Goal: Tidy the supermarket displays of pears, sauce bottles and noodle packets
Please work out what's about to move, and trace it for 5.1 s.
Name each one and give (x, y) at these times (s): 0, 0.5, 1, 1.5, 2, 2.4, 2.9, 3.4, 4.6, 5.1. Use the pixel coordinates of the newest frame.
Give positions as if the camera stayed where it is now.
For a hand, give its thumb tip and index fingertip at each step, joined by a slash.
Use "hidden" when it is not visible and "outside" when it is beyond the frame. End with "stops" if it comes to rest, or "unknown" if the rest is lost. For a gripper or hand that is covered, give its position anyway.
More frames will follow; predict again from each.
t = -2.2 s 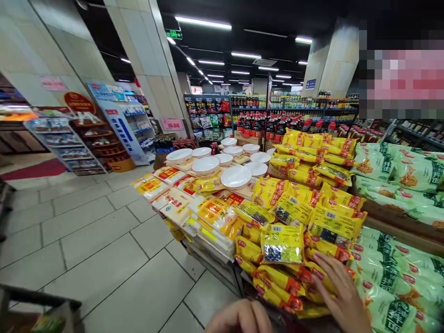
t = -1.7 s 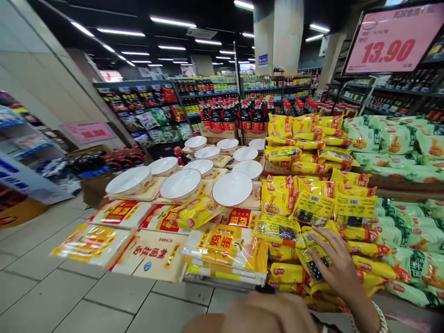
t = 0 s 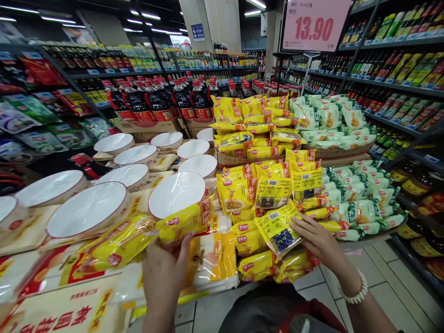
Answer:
yellow noodle packet: (280, 229) (278, 223) (231, 229) (232, 222) (222, 235) stops
left hand: (191, 234)/(159, 233) (288, 244)/(296, 223) (261, 220)/(254, 209) (237, 234)/(241, 218) (244, 250)/(248, 226) (288, 239)/(290, 231) (280, 224)/(280, 223) (291, 239)/(292, 232) (295, 248)/(299, 245) (295, 258)/(304, 251)
right hand: (305, 235)/(289, 223) (319, 232)/(311, 222) (333, 230)/(325, 220) (320, 208)/(318, 206) (328, 232)/(326, 221) (319, 231)/(313, 228) (313, 222)/(314, 224) (342, 227)/(339, 224) (318, 229)/(319, 227) (333, 234)/(334, 226)

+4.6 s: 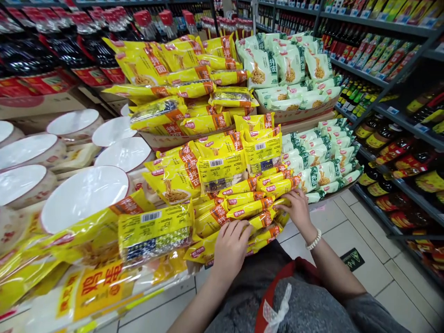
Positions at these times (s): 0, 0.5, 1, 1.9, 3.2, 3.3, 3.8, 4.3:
left hand: (246, 230)/(252, 225) (247, 239)/(256, 230) (264, 244)/(270, 230) (216, 254)/(213, 242) (170, 262)/(177, 245) (152, 259)/(152, 244) (146, 260)/(141, 244) (154, 257)/(149, 241)
right hand: (278, 202)/(280, 199) (290, 205)/(291, 197) (283, 224)/(280, 223) (286, 229)/(280, 225) (226, 238)/(229, 232) (224, 234)/(224, 230) (215, 238)/(217, 241) (226, 176)/(213, 165)

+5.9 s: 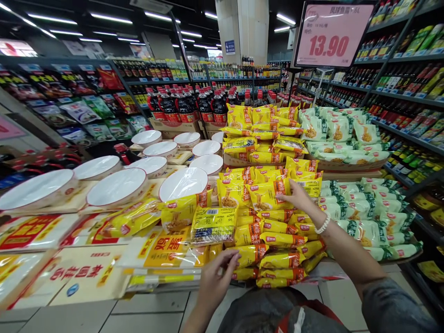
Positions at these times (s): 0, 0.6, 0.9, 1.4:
yellow noodle packet: (307, 189) (314, 192) (315, 235) (310, 236)
left hand: (236, 258)/(238, 254) (249, 254)/(249, 249) (289, 250)/(295, 242) (314, 248)/(302, 236)

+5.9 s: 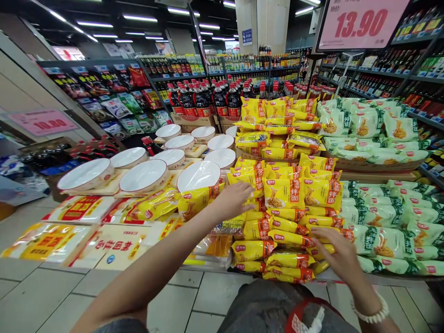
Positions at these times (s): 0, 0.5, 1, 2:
yellow noodle packet: (228, 224) (228, 215) (228, 207) (233, 200)
left hand: (254, 207)/(256, 192) (223, 230)/(225, 210) (219, 211)/(223, 209) (236, 206)/(225, 186)
right hand: (317, 241)/(313, 234) (290, 252)/(283, 249) (275, 230)/(272, 219) (249, 207)/(247, 185)

